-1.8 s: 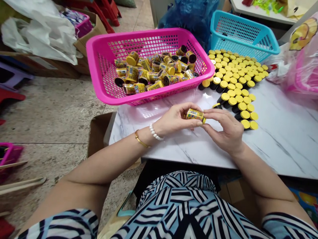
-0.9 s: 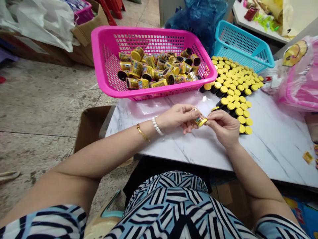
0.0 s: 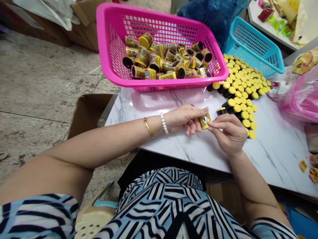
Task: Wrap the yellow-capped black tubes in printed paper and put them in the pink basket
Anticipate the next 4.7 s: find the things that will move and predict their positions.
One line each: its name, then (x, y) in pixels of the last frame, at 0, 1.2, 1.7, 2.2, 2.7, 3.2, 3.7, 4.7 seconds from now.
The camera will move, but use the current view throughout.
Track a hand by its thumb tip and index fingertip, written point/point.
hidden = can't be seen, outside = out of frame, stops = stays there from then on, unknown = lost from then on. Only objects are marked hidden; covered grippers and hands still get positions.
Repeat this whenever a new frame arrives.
yellow-capped tube in printed wrapper: (205, 121) (209, 118) (206, 105) hidden hidden hidden hidden hidden
yellow-capped black tube: (222, 111) hidden hidden (223, 113) (217, 116) stops
yellow printed wrapper: hidden hidden hidden hidden hidden (211, 123) (195, 147) (213, 117)
small stack of yellow printed wrappers: hidden (212, 127) (212, 127) (200, 118) (197, 118) (194, 120) stops
left hand: (214, 111)/(205, 124) (214, 115)/(206, 114) (209, 109)/(205, 96) (199, 118)/(199, 116) (202, 110)/(200, 110) (212, 122)/(210, 113) (206, 106)/(197, 107) (213, 111)/(205, 112)
right hand: (208, 127)/(210, 124) (211, 123)/(210, 111) (224, 118)/(225, 106) (218, 116)/(223, 111) (213, 119)/(218, 110) (216, 120)/(212, 122) (196, 144)/(193, 139) (215, 119)/(213, 126)

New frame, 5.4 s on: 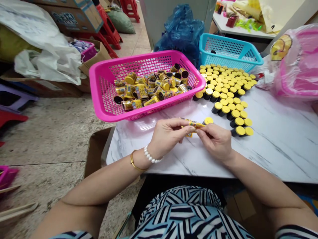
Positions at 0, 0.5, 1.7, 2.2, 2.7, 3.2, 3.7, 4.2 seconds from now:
yellow-capped black tube: (208, 121) (208, 119) (202, 123) (193, 123) (183, 120) (184, 119) (190, 123) (191, 126)
yellow printed wrapper: (196, 124) (187, 119) (193, 122) (190, 120) (182, 119) (182, 118) (189, 123) (190, 126)
left hand: (196, 129)/(194, 128) (187, 117)/(187, 118) (192, 119)/(190, 123) (197, 126)/(194, 125) (188, 131)/(188, 121) (189, 124)/(191, 115) (193, 125)/(192, 120) (193, 117)/(190, 124)
right hand: (197, 132)/(196, 135) (208, 121)/(209, 113) (200, 129)/(207, 120) unknown

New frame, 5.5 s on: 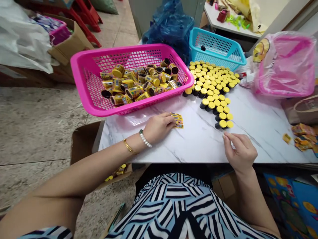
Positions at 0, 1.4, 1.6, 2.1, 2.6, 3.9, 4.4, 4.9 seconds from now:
yellow-capped black tube: (221, 124) (221, 124) (221, 124) (221, 124) (221, 124) (221, 124) (221, 124) (202, 122)
yellow printed wrapper: hidden (191, 115) (193, 112) (192, 114) (189, 115) (184, 115) (183, 119) (181, 113)
small stack of yellow printed wrappers: (177, 121) (185, 121) (183, 123) stops
left hand: (175, 123)/(175, 123) (182, 122)/(184, 122) (182, 116)/(182, 116) (185, 115)/(185, 116) (186, 117)/(183, 116) (187, 121)/(186, 117) (187, 120)/(186, 122) (183, 113)/(184, 115)
right hand: (224, 139)/(223, 135) (191, 116)/(188, 108) (190, 114)/(193, 113) (189, 115)/(193, 118) (187, 118)/(190, 122) (186, 122)/(186, 121) (219, 124)/(221, 121) (205, 125)/(206, 115)

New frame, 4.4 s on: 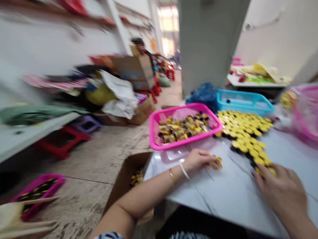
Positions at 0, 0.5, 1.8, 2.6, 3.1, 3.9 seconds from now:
yellow-capped black tube: (259, 171) (234, 163) (220, 150) (221, 152) (221, 152) (213, 155)
yellow printed wrapper: (215, 158) (212, 151) (210, 149) (213, 150) (211, 151) (211, 155)
left hand: (219, 159)/(218, 162) (215, 152)/(215, 154) (210, 146)/(210, 148) (212, 148)/(213, 152) (214, 153)/(212, 143) (215, 155)/(214, 153)
right hand: (257, 170)/(258, 166) (238, 167)/(238, 156) (223, 150)/(226, 148) (219, 156)/(226, 151) (221, 157)/(227, 149) (219, 160)/(217, 154)

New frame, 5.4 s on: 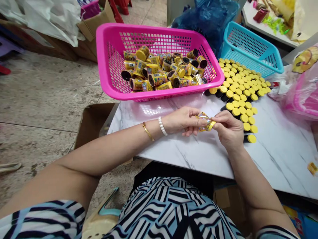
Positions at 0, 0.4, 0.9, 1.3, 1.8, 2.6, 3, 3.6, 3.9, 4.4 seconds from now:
yellow-capped black tube: (207, 122) (208, 122) (208, 119) (205, 119) (206, 126) (210, 104) hidden hidden hidden hidden
yellow-capped black tube: (249, 139) (249, 139) (249, 139) (249, 139) (249, 139) (249, 139) (249, 139) (227, 128) (221, 124) hidden
yellow printed wrapper: (205, 121) (208, 121) (207, 118) (204, 119) (205, 126) (210, 104) hidden hidden hidden hidden
small stack of yellow printed wrappers: (202, 127) (202, 127) (202, 127) (202, 127) (202, 127) (202, 127) (202, 127) (202, 124) (203, 126) (193, 124)
left hand: (213, 121)/(204, 126) (211, 118)/(209, 119) (211, 113)/(207, 120) (210, 113)/(201, 120) (213, 120)/(206, 127) (209, 107)/(204, 115) (205, 107)/(198, 111) (193, 123)/(195, 125) (204, 123)/(201, 122) (208, 122)/(204, 112)
right hand: (211, 126)/(212, 120) (215, 124)/(215, 122) (214, 121)/(213, 111) (205, 122)/(209, 114) (210, 125)/(211, 122) (212, 103)/(216, 96) (277, 101)/(274, 100) (226, 130)/(230, 127) (220, 127)/(223, 119) (210, 116)/(207, 120)

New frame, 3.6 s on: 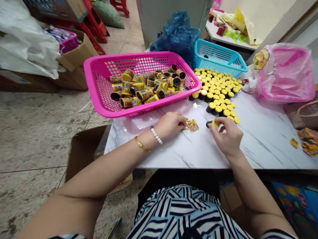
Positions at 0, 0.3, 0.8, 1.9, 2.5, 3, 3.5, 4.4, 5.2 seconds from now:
yellow printed wrapper: hidden hidden (191, 123) (196, 113) (194, 116) (196, 114) (197, 112) (196, 116) (197, 116)
small stack of yellow printed wrappers: (192, 125) (194, 127) (183, 127) stops
left hand: (184, 127)/(186, 128) (194, 125)/(191, 125) (194, 122)/(190, 114) (192, 110)/(186, 115) (194, 114)/(188, 119) (191, 113)/(189, 119) (190, 110)/(188, 113) (195, 119)/(182, 114) (198, 123)/(192, 119)
right hand: (212, 126)/(215, 123) (207, 124)/(208, 117) (195, 116)/(195, 121) (196, 113)/(194, 116) (193, 119)/(192, 119) (195, 116)/(194, 121) (197, 115)/(194, 120) (192, 121)/(191, 121) (194, 121)/(192, 119)

